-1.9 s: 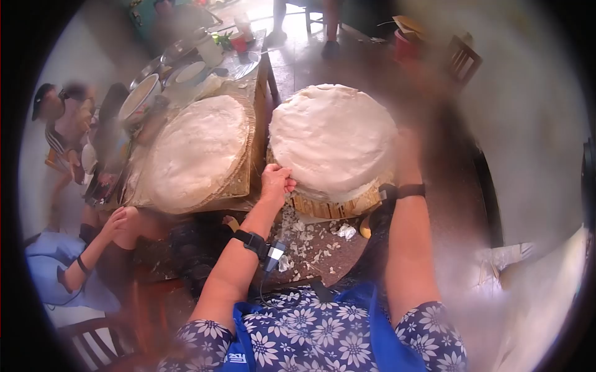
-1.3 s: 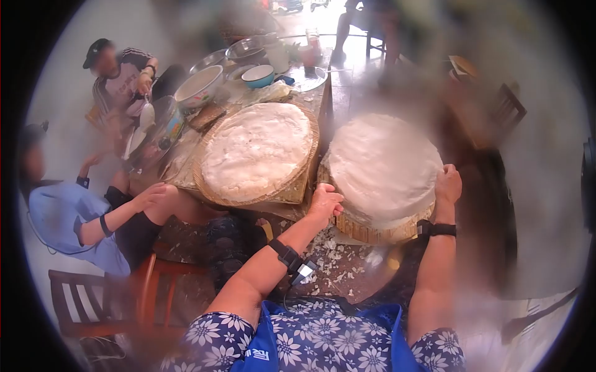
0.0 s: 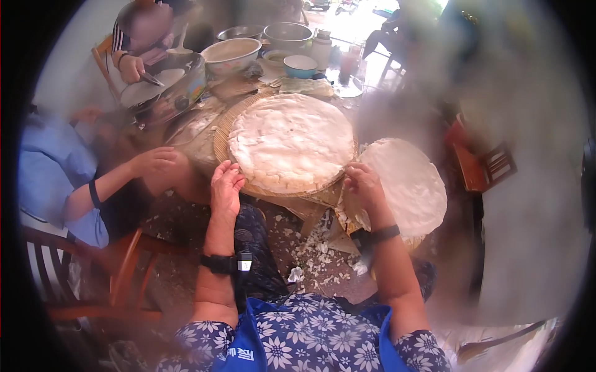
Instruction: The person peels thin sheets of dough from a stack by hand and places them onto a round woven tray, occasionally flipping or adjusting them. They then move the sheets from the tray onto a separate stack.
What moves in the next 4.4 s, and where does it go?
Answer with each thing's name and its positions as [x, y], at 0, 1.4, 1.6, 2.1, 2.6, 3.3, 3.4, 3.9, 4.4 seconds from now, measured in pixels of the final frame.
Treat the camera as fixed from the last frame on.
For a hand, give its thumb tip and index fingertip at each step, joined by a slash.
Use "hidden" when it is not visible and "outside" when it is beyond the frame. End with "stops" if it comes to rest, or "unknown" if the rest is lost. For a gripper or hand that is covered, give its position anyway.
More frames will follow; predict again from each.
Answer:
thin round dough sheet: [292, 142] [389, 134] [415, 165] [406, 188] stops
left hand: [234, 169]/[230, 161] [359, 155]/[357, 134] [392, 176]/[392, 162] [382, 193]/[377, 189] [377, 196]/[373, 195] [376, 196]/[372, 195] [375, 194]/[371, 195] [374, 195]/[367, 192] [371, 197]/[364, 190]
right hand: [352, 169]/[349, 166] [440, 177]/[440, 175] [454, 201]/[454, 198] [441, 219]/[440, 216] [449, 215]/[445, 219] [442, 212]/[442, 212] stops

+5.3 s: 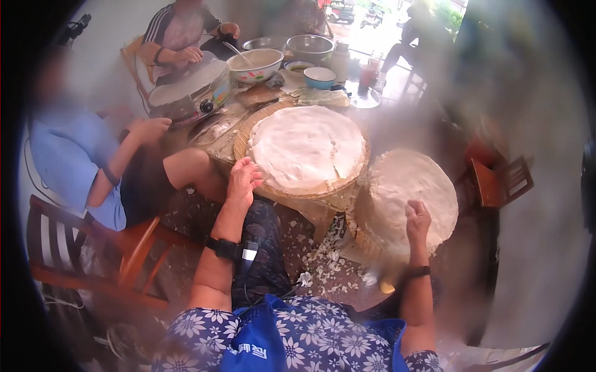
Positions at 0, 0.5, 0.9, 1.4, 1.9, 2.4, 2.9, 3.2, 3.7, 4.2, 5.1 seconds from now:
thin dough sheet with a long tear: [306, 148] [306, 148] [307, 150] [306, 145] [306, 148] [310, 137] [409, 168] [425, 193] [414, 198] stops
left hand: [254, 164]/[251, 159] [255, 155]/[253, 150] [268, 151]/[265, 144] [264, 149]/[263, 140] [267, 148]/[263, 140] [264, 143]/[263, 137] [369, 167]/[369, 151] [391, 190]/[391, 185] [379, 196]/[379, 192] [380, 196]/[376, 191] [379, 202]/[367, 189]
right hand: [409, 207]/[408, 203] [355, 188]/[353, 183] [357, 174]/[357, 169] [359, 158]/[357, 159] [350, 142]/[350, 145] [360, 127]/[358, 128] [461, 183]/[459, 180] [467, 207]/[465, 203] [454, 210]/[453, 208] [455, 217]/[460, 213] [451, 222]/[456, 219]

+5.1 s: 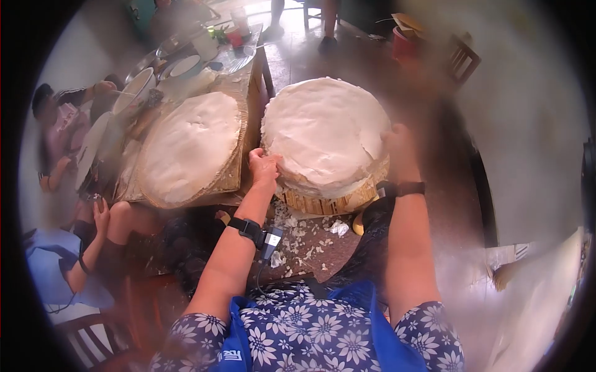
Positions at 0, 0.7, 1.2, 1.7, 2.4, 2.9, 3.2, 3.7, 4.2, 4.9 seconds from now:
left hand: [280, 156]/[263, 149] [265, 157]/[263, 149] [157, 174]/[150, 168] [141, 188]/[137, 186] [137, 188]/[133, 185] [136, 188]/[132, 185] [138, 185]/[134, 185] [145, 181]/[139, 180] [144, 178]/[143, 174] [150, 176]/[141, 172]
right hand: [384, 135]/[391, 129] [376, 123]/[379, 115] [312, 134]/[309, 128] [228, 146]/[230, 146] [227, 146]/[228, 143] [228, 147]/[228, 144] [230, 149]/[231, 147] [234, 151]/[234, 150] [234, 154]/[235, 154] [234, 137]/[240, 130]

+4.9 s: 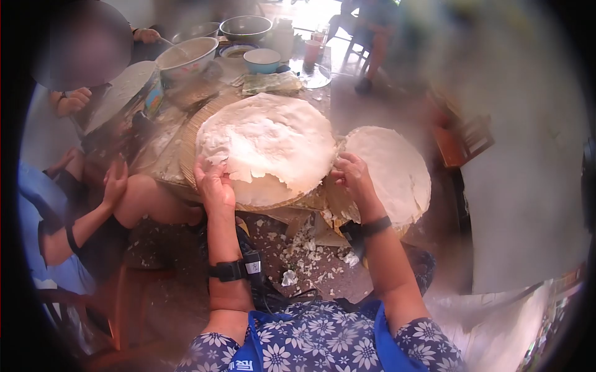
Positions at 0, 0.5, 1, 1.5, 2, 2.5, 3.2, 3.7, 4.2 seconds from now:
thin dough sheet with ragged edge: [266, 142] [268, 140] [293, 142] [390, 136] [391, 172] [394, 174] [397, 175] [394, 174] [385, 174]
left hand: [223, 163]/[202, 152] [224, 165]/[211, 157] [253, 168]/[249, 155] [364, 165]/[361, 145] [368, 181]/[367, 167] [365, 182]/[364, 171] [364, 182]/[359, 167] [353, 186]/[348, 170] [354, 182]/[356, 173]
right hand: [339, 160]/[338, 155] [331, 134]/[329, 134] [357, 142]/[353, 139] [446, 168]/[444, 162] [430, 198]/[428, 196] [434, 201]/[432, 199] [433, 197]/[432, 194] [428, 200]/[428, 195] [425, 198]/[426, 194]

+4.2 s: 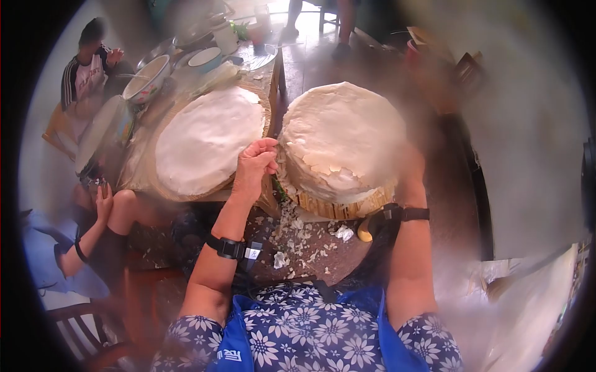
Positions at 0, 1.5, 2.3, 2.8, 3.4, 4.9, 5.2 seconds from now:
thin dough sheet with ragged edge: [343, 135] [311, 134] [311, 134] [311, 134] [311, 134] hidden hidden
thin round dough sheet: [209, 141] [209, 141] [231, 135] [231, 133] [293, 94] [341, 136] [341, 135]
left hand: [273, 153]/[276, 143] [145, 175]/[141, 170] [161, 170]/[156, 158] [163, 167]/[158, 158] [213, 142]/[210, 129] [302, 150]/[294, 141] [296, 147]/[276, 134]
right hand: [397, 154]/[398, 149] [256, 139]/[258, 136] [250, 123]/[250, 125] [232, 111]/[234, 105] [355, 111]/[355, 100] [406, 153]/[411, 147] [418, 148]/[421, 146]

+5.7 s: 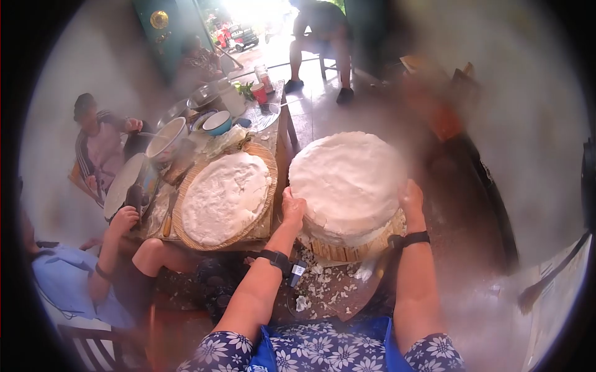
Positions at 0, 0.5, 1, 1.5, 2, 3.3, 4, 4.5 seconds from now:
thin wrinkled dough sheet with a hole: [225, 198] [225, 198] [225, 198] [225, 198] [225, 198] [238, 191] [243, 190] [239, 172]
left hand: [302, 200]/[293, 187] [302, 199]/[289, 189] [306, 227]/[297, 214] [187, 215]/[181, 209] [174, 226]/[170, 222] [183, 215]/[182, 211] [188, 216]/[190, 209] [191, 207]/[186, 194]
right hand: [400, 184]/[405, 186] [400, 186]/[405, 186] [406, 184]/[413, 179] [319, 198]/[319, 195] [246, 213]/[251, 209] [244, 216]/[245, 223] [235, 195]/[237, 187] [223, 160]/[220, 149]

